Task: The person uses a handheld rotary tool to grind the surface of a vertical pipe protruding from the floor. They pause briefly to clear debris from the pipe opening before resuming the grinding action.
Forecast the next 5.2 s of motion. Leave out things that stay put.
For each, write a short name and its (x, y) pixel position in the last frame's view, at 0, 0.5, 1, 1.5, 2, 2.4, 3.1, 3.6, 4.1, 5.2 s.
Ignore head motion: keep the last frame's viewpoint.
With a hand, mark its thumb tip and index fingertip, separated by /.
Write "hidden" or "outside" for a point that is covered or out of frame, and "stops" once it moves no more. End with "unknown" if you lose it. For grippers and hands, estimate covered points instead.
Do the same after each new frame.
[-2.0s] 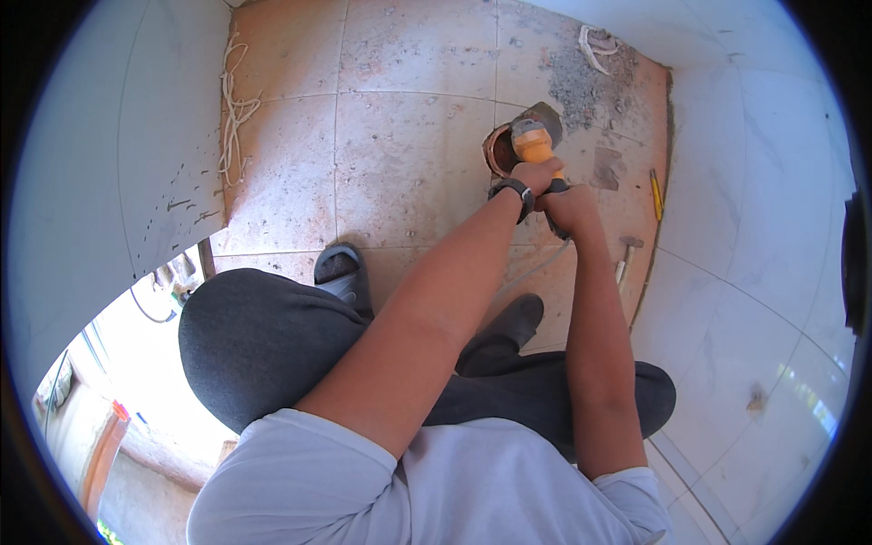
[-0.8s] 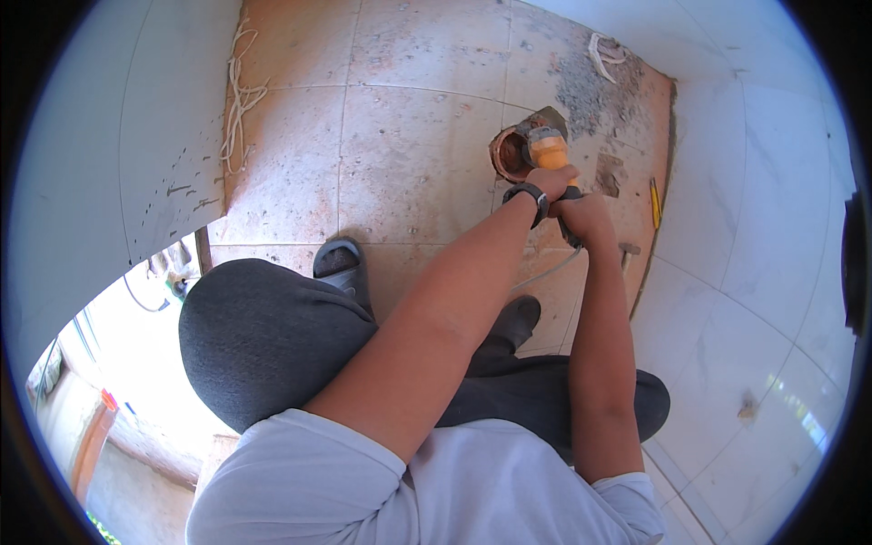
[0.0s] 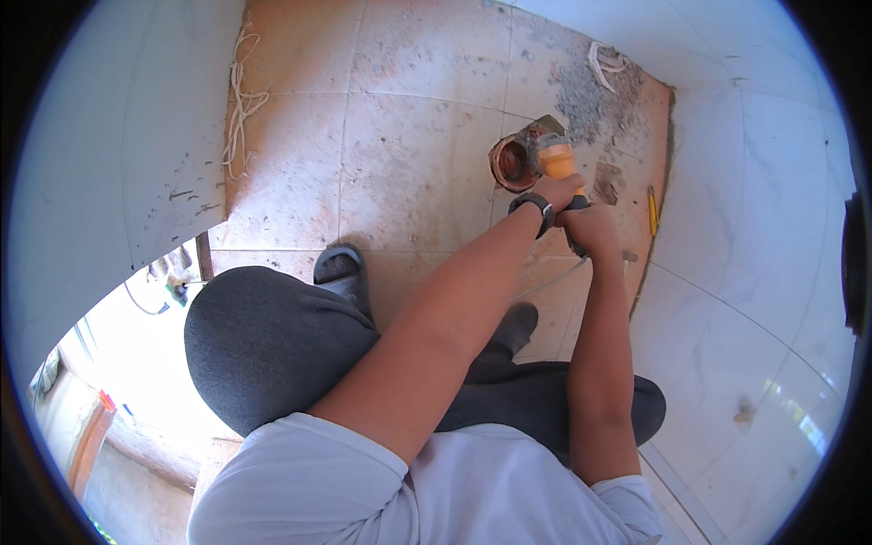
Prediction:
orange angle grinder: (559, 166) (557, 167) (550, 166) (543, 164) (580, 166) (579, 167) (489, 121) (465, 122) (411, 120) (349, 154)
left hand: (578, 177)/(568, 188) (579, 178)/(571, 190) (574, 177)/(568, 186) (567, 173)/(561, 183) (591, 175)/(582, 184) (578, 182)/(560, 175) (493, 113)/(488, 114) (472, 108)/(469, 113) (391, 122)/(348, 109) (313, 225)/(314, 228)
right hand: (558, 222)/(573, 224) (559, 224)/(576, 225) (554, 221)/(572, 221) (544, 217)/(564, 217) (566, 221)/(581, 225) (538, 209)/(550, 213) (470, 211)/(475, 178) (458, 199)/(444, 194) (396, 181)/(403, 171) (380, 192)/(391, 169)

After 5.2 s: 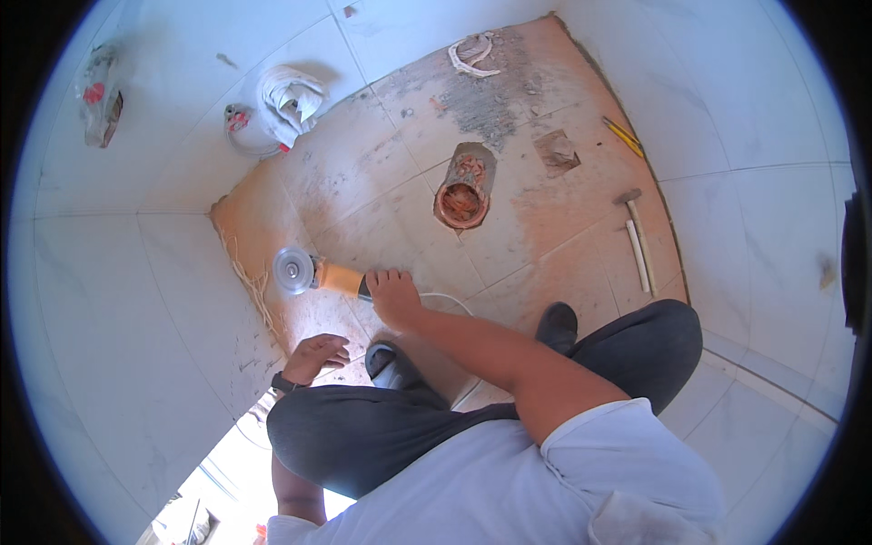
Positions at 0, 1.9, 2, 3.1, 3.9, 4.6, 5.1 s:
orange angle grinder: (341, 279) (580, 168) stops
left hand: (337, 342)/(345, 342) (462, 190)/(463, 172) (462, 191)/(464, 173) (473, 101)/(453, 94) (460, 189)/(460, 188) (479, 83)/(464, 74) (459, 185)/(460, 168)
right hand: (379, 292)/(375, 272) (545, 154)/(541, 154) stops

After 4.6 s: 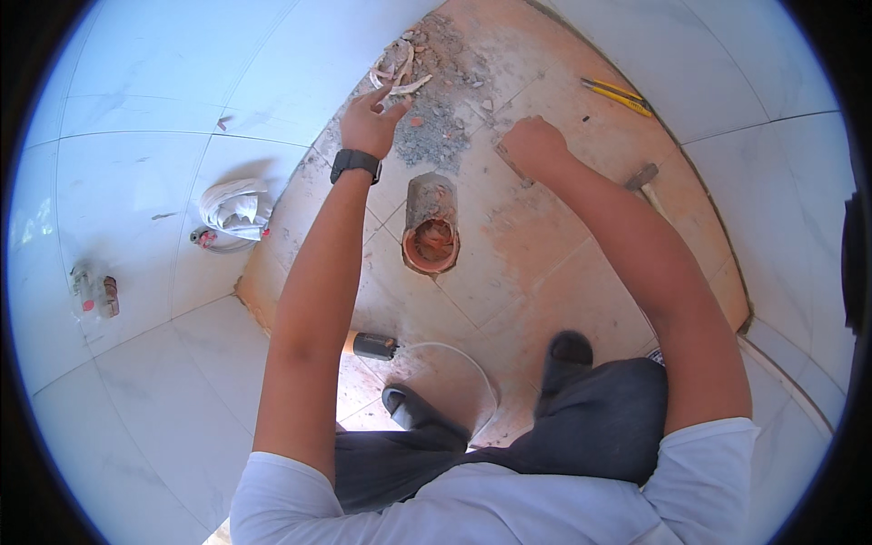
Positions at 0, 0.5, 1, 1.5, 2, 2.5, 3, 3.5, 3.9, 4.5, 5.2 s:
left hand: (404, 106)/(389, 100) (438, 214)/(437, 193) (437, 220)/(439, 196) (440, 217)/(438, 189) (437, 214)/(441, 204) (435, 211)/(439, 204) (428, 194)/(427, 195) (436, 198)/(439, 189) (440, 214)/(447, 211) (409, 155)/(408, 144) (443, 231)/(433, 224)

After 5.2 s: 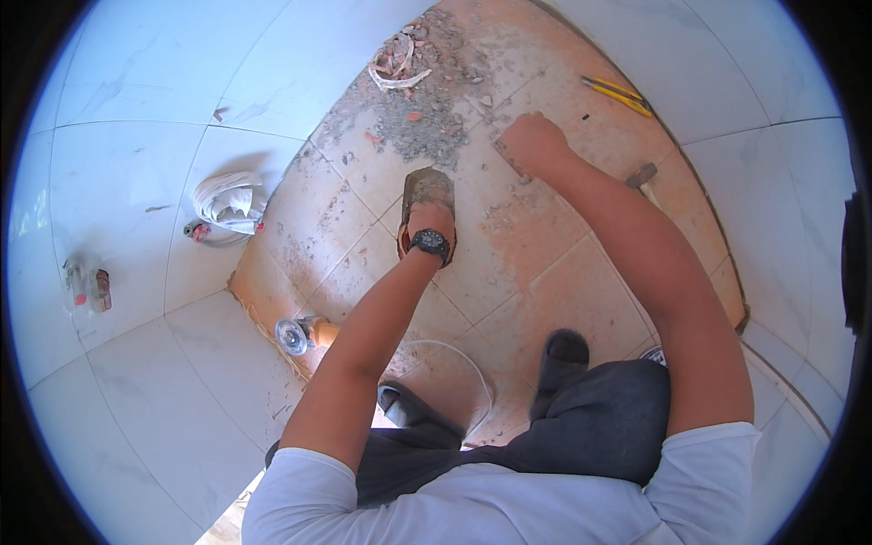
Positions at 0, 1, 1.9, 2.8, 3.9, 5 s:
left hand: (439, 227)/(429, 220) (434, 210)/(438, 210) (453, 222)/(452, 218) (211, 258)/(211, 227) (146, 322)/(168, 248) (268, 385)/(278, 382)
right hand: (516, 142)/(519, 141) (519, 139)/(520, 138) (530, 134)/(534, 137) (265, 192)/(302, 203) (327, 258)/(375, 242) (367, 342)/(365, 325)

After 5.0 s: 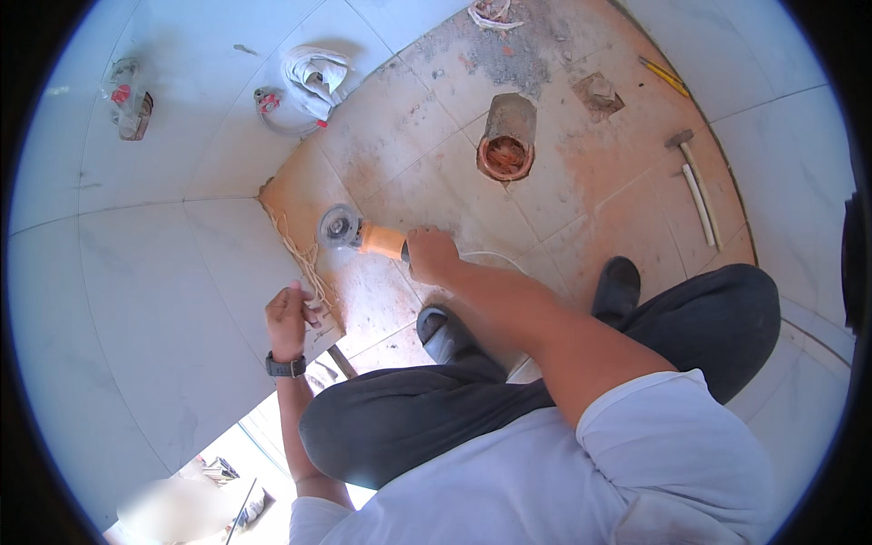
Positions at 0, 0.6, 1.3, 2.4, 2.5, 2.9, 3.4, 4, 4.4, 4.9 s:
orange angle grinder: (386, 243) (481, 150) (444, 143) (488, 138) (507, 130) (529, 167) (510, 193) (489, 184) (494, 184) (499, 182)
left hand: (299, 285)/(309, 286) (413, 128)/(397, 140) (458, 141)/(457, 143) (516, 130)/(498, 153) (533, 125)/(519, 143) (550, 181)/(527, 193) (522, 205)/(504, 211) (504, 199)/(494, 203) (510, 194)/(500, 198) (515, 192)/(505, 200)
right hand: (415, 260)/(416, 242) (461, 179)/(467, 177) (459, 210)/(469, 209) (481, 195)/(497, 189) (498, 182)/(508, 184) (507, 213)/(521, 217) (469, 223)/(492, 240) (453, 206)/(474, 230) (458, 201)/(477, 226) (464, 195)/(487, 220)

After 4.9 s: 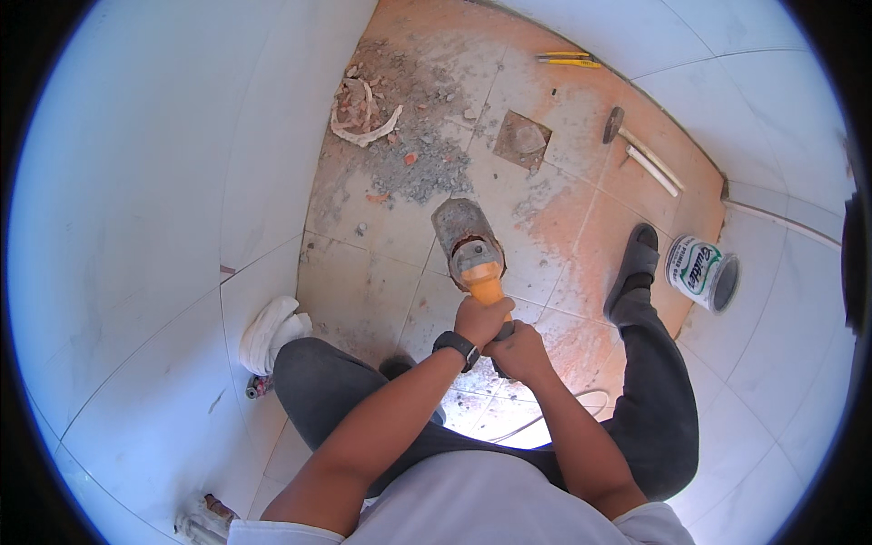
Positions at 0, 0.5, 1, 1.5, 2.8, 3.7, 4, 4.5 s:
left hand: (509, 301)/(502, 305) (511, 300)/(502, 302) (504, 297)/(496, 299) (499, 291)/(490, 291) (516, 282)/(505, 297) (519, 290)/(512, 303) (517, 286)/(506, 299) (518, 287)/(504, 297)
right hand: (480, 346)/(505, 341) (481, 346)/(502, 344) (477, 343)/(497, 343) (475, 337)/(491, 343) (493, 332)/(508, 330) (499, 342)/(517, 335) (496, 337)/(510, 334) (494, 337)/(505, 336)

